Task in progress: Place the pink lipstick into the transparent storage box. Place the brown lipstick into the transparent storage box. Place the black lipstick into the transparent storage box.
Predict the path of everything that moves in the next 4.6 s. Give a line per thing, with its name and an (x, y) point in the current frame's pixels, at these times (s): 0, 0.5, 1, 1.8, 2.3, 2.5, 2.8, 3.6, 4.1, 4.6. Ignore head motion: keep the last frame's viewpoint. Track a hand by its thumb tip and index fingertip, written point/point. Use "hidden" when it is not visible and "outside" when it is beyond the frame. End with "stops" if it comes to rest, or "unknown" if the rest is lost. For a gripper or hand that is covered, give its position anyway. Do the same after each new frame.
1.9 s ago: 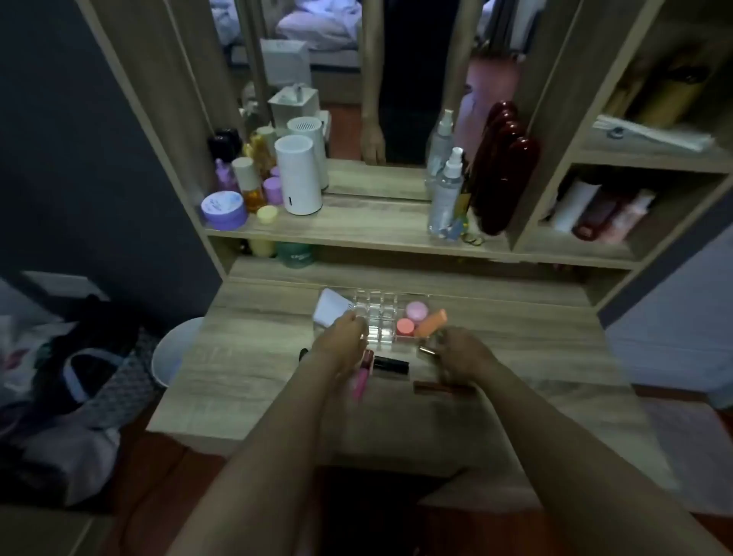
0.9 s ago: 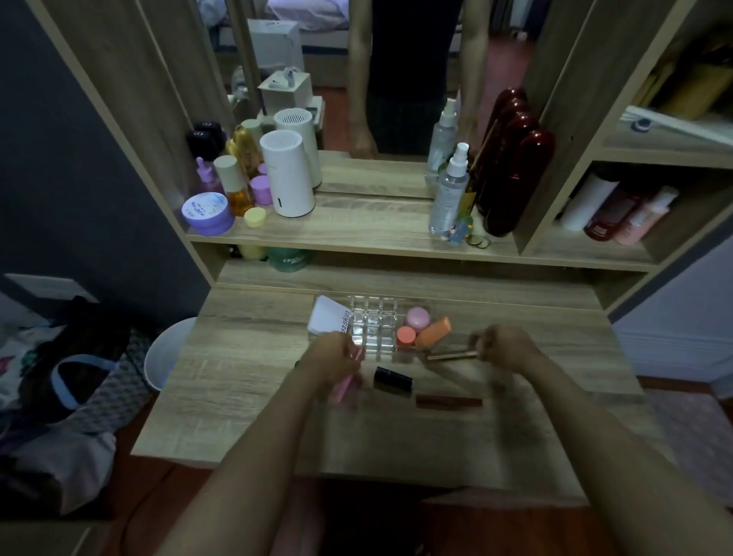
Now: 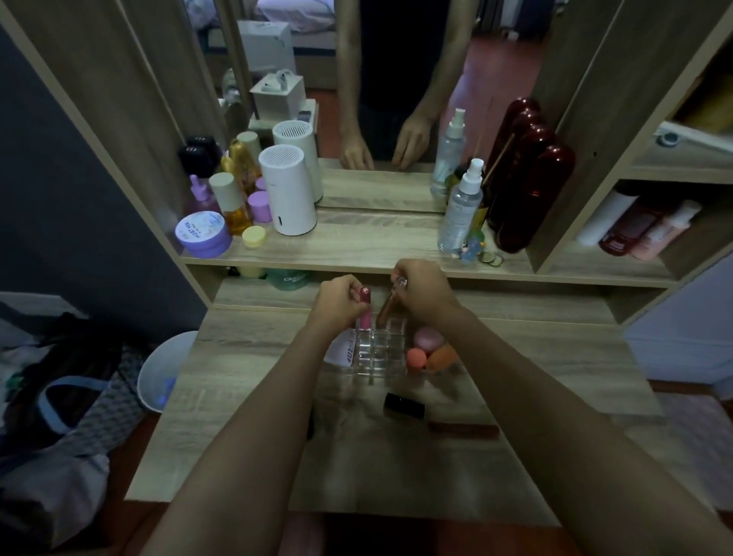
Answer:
gold lipstick with silver cap: (389, 303) (385, 313) stops
slim brown lipstick: (463, 430) (463, 430) (463, 430) (449, 387) (440, 359) (418, 323) (402, 319) stops
left hand: (365, 307)/(365, 297) (362, 321)/(361, 310) (363, 324)/(363, 312) (340, 309)/(341, 312) (319, 357)/(315, 368) (315, 383)/(311, 392) (306, 397)/(304, 393) (312, 367)/(311, 363) (328, 397)/(315, 390) (334, 409)/(328, 393)
right hand: (403, 283)/(394, 281) (388, 299)/(380, 297) (386, 309)/(380, 291) (441, 427)/(428, 412) (433, 360)/(424, 351) (423, 333)/(420, 323) (418, 316)/(412, 311) (406, 315)/(399, 318) (404, 319)/(398, 312) (414, 391)/(410, 379)

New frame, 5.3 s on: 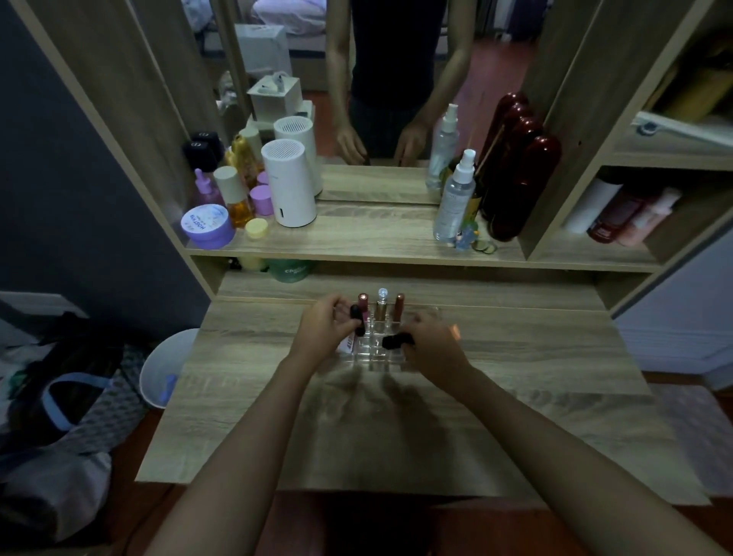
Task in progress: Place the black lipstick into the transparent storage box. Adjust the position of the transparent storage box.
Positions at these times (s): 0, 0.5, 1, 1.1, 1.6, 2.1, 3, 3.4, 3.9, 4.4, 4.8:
black square lipstick: (396, 340) (382, 319) (379, 326) stops
left hand: (357, 324)/(352, 312) (362, 321)/(360, 309) (361, 328)/(362, 319) (360, 327)/(361, 317) (363, 328)/(363, 316) (364, 296)/(360, 288) (385, 296)/(386, 285) (384, 299)/(386, 287) (360, 288)/(356, 277) (298, 346)/(308, 343) (314, 349)/(319, 349)
right hand: (404, 335)/(400, 332) (389, 322)/(383, 310) (385, 324)/(374, 313) (383, 324)/(372, 312) (383, 329)/(371, 316) (402, 291)/(402, 290) (402, 296)/(398, 299) (403, 295)/(400, 297) (419, 294)/(414, 278) (476, 351)/(471, 340) (446, 364)/(443, 378)

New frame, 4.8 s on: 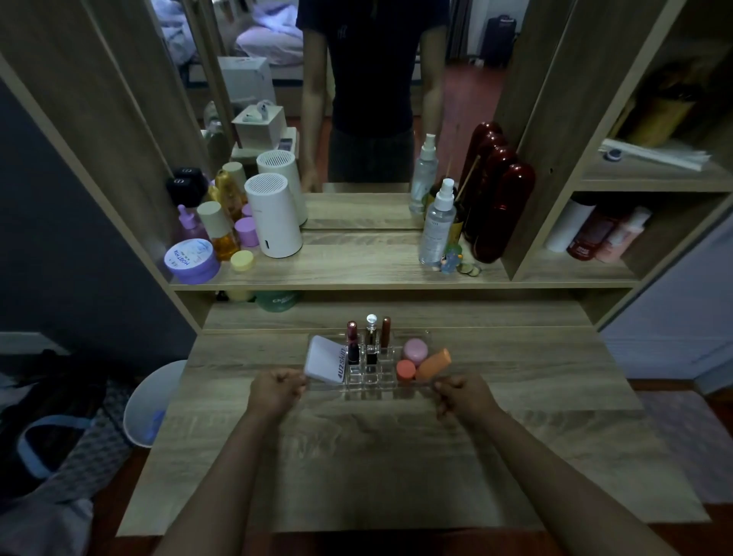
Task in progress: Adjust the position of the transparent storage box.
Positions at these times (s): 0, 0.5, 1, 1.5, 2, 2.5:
pink lipstick: (352, 334) (351, 332) (385, 334) (454, 332) (513, 333) (532, 334)
gold lipstick with silver cap: (371, 330) (371, 331) (408, 331) (482, 330) (544, 331) (567, 331)
slim brown lipstick: (385, 332) (387, 332) (425, 333) (507, 333) (577, 331) (603, 330)
black bullet-shaped lipstick: (354, 354) (354, 354) (390, 354) (462, 352) (527, 352) (549, 353)
black square lipstick: (371, 357) (372, 356) (407, 358) (478, 357) (540, 356) (563, 357)
transparent storage box: (372, 365) (371, 364) (404, 366) (470, 365) (527, 363) (546, 363)
left hand: (303, 381)/(308, 381) (305, 381)/(308, 381) (337, 384)/(338, 379) (400, 383)/(403, 378) (461, 386)/(465, 380) (481, 387)/(485, 382)
right hand: (438, 389)/(436, 404) (435, 383)/(435, 400) (467, 385)/(468, 401) (530, 389)/(532, 399) (590, 385)/(590, 396) (610, 386)/(612, 394)

